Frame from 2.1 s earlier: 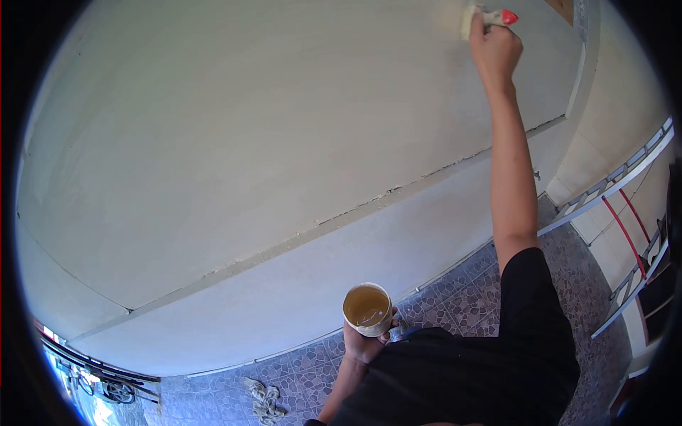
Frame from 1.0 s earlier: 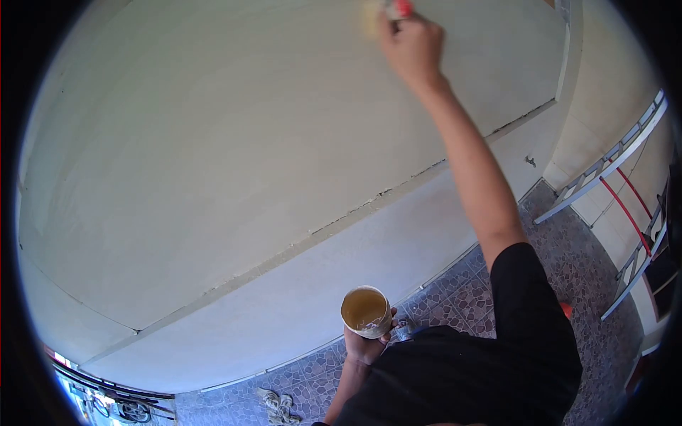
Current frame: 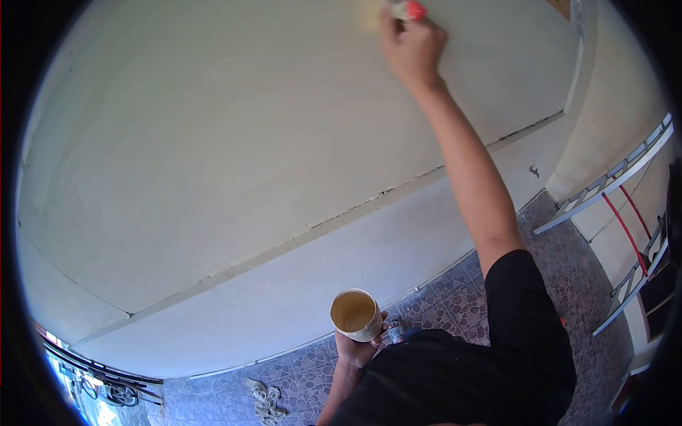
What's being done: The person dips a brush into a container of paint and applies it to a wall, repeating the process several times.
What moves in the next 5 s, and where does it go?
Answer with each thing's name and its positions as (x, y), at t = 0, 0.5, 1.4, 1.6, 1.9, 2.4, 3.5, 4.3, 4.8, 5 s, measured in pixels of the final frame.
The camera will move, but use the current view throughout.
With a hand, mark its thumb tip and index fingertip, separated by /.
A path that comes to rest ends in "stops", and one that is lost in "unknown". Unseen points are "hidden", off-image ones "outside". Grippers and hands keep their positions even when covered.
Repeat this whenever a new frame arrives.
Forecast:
paintbrush with red-tipped wooden handle: (396, 13) (504, 30) outside outside (464, 28) (377, 20) (354, 47) (406, 29) (214, 227) (380, 139)
cut plastic paint container: (356, 315) (363, 308) (362, 307) (364, 303) (364, 302) (367, 303) (354, 326) (307, 366) (294, 370) (297, 378)
left hand: (342, 311)/(369, 304) (349, 303)/(378, 297) (351, 302)/(377, 298) (353, 298)/(379, 294) (354, 296)/(380, 292) (356, 298)/(383, 295) (337, 322)/(364, 314) (294, 366)/(316, 355) (282, 370)/(302, 358) (283, 377)/(303, 366)
right hand: (383, 6)/(389, 15) (489, 18)/(489, 33) outside/(456, 1) (325, 8)/(328, 2) (451, 19)/(451, 29) (360, 17)/(365, 23) (339, 43)/(339, 43) (378, 14)/(374, 29) (217, 230)/(196, 219) (374, 129)/(383, 109)

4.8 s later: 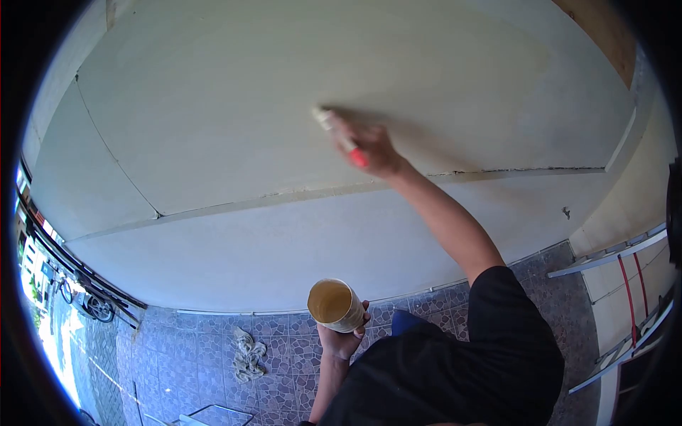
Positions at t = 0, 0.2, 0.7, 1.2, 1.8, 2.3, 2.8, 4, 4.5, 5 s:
paintbrush with red-tipped wooden handle: (340, 133) (485, 120) (348, 118) (395, 64) (530, 80) (383, 116) (547, 144) (537, 206) (522, 227) (515, 244)
cut plastic paint container: (336, 306) (334, 316) (336, 309) (348, 306) (368, 289) (413, 272) (418, 271) (475, 235) (464, 250) (470, 275)
left hand: (323, 303)/(349, 295) (319, 313)/(345, 305) (323, 305)/(350, 298) (334, 302)/(361, 297) (355, 285)/(382, 280) (405, 266)/(428, 264) (409, 265)/(430, 261) (457, 232)/(468, 231) (443, 249)/(454, 244) (446, 266)/(460, 259)
right hand: (336, 139)/(330, 118) (484, 112)/(492, 101) (345, 124)/(330, 110) (389, 69)/(383, 62) (527, 72)/(528, 62) (385, 127)/(375, 109) (541, 137)/(542, 132) (544, 204)/(542, 202) (521, 228)/(523, 221) (510, 248)/(511, 242)

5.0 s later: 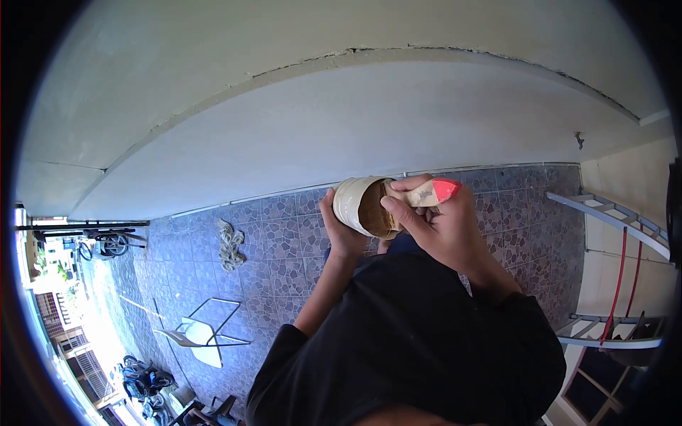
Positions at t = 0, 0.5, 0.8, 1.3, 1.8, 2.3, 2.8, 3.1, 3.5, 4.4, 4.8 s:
paintbrush with red-tipped wooden handle: (405, 199) (374, 267) (358, 292) (353, 281) (357, 273) (363, 266) (357, 271) (353, 274) (348, 282) (366, 270) (371, 265)
cut plastic paint container: (364, 207) (352, 233) (343, 245) (346, 252) (352, 241) (355, 239) (351, 240) (352, 233) (353, 231) (341, 242) (341, 237)
left hand: (324, 192)/(356, 180) (315, 214)/(346, 204) (303, 220)/(338, 208) (306, 222)/(342, 210) (312, 216)/(349, 204) (315, 209)/(354, 200) (311, 212)/(350, 202) (307, 213)/(341, 205) (309, 215)/(338, 208) (304, 227)/(332, 218) (300, 228)/(330, 211)
right hand: (389, 206)/(398, 193) (353, 270)/(379, 259) (353, 295)/(364, 289) (356, 280)/(361, 276) (358, 274)/(360, 267) (363, 267)/(366, 258) (358, 272)/(360, 264) (359, 282)/(364, 271) (367, 295)/(364, 283) (401, 275)/(420, 243) (411, 263)/(408, 236)

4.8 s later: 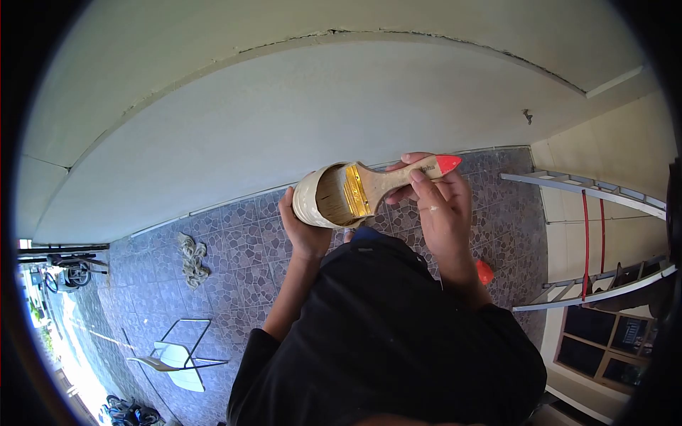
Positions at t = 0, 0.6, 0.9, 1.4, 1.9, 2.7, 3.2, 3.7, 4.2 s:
paintbrush with red-tipped wooden handle: (379, 184) (379, 192) (369, 196) (359, 204) (395, 189) (446, 69) (436, 56) (441, 5) hidden
cut plastic paint container: (327, 197) (330, 199) (325, 200) (316, 200) (326, 191) (397, 91) (385, 81) (377, 74) (354, 1)
left hand: (285, 191)/(314, 173) (280, 193)/(306, 177) (274, 196)/(298, 178) (270, 199)/(296, 187) (286, 183)/(318, 177) (363, 86)/(387, 84) (353, 77)/(377, 76) (350, 73)/(377, 70) (317, 12)/(359, 5)
right hand: (418, 172)/(410, 152) (397, 192)/(405, 180) (386, 204)/(393, 189) (377, 219)/(384, 200) (409, 203)/(416, 185) (463, 83)/(453, 89) (452, 65)/(442, 60) (449, 18)/(453, 16) unknown

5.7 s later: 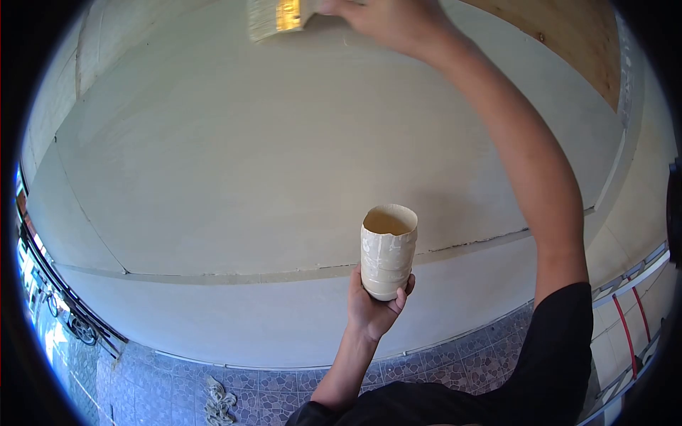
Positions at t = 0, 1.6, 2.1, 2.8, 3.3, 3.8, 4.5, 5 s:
paintbrush with red-tipped wooden handle: (306, 10) hidden hidden (498, 79) outside (425, 11) (316, 15) (484, 36)
cut plastic paint container: (388, 252) (290, 289) (295, 287) (303, 284) (341, 282) (348, 278) (353, 274) (357, 265)
left hand: (366, 265)/(395, 255) (285, 301)/(311, 289) unknown
right hand: (332, 2)/outside (502, 70)/(510, 63) unknown

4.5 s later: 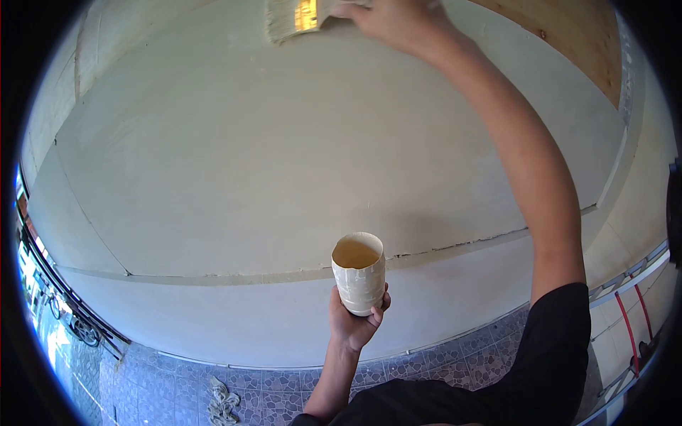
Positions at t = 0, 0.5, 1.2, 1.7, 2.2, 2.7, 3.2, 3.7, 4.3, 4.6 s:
paintbrush with red-tipped wooden handle: (323, 11) (491, 34) (466, 28) outside (549, 56) (233, 26) (480, 52) (458, 27) (315, 37) (491, 73)
cut plastic paint container: (359, 274) (363, 265) (365, 240) (382, 245) (398, 247) (375, 268) (405, 253) (410, 262) (374, 264) (412, 254)
left hand: (342, 280)/(372, 274) (348, 273)/(379, 266) (349, 256)/(384, 244) (368, 259)/(401, 249) (383, 260)/(416, 252) (358, 282)/(389, 268) (388, 267)/(420, 256) (389, 272)/(421, 264) (353, 278)/(386, 265) (391, 262)/(424, 255)
right hand: (348, 6)/outside (500, 44)/(507, 35) (480, 37)/(486, 27) (455, 6)/outside (554, 65)/(557, 56) (269, 20)/(263, 18) (511, 70)/(495, 58) (475, 45)/(482, 31) (339, 35)/(345, 33) (502, 87)/(498, 76)

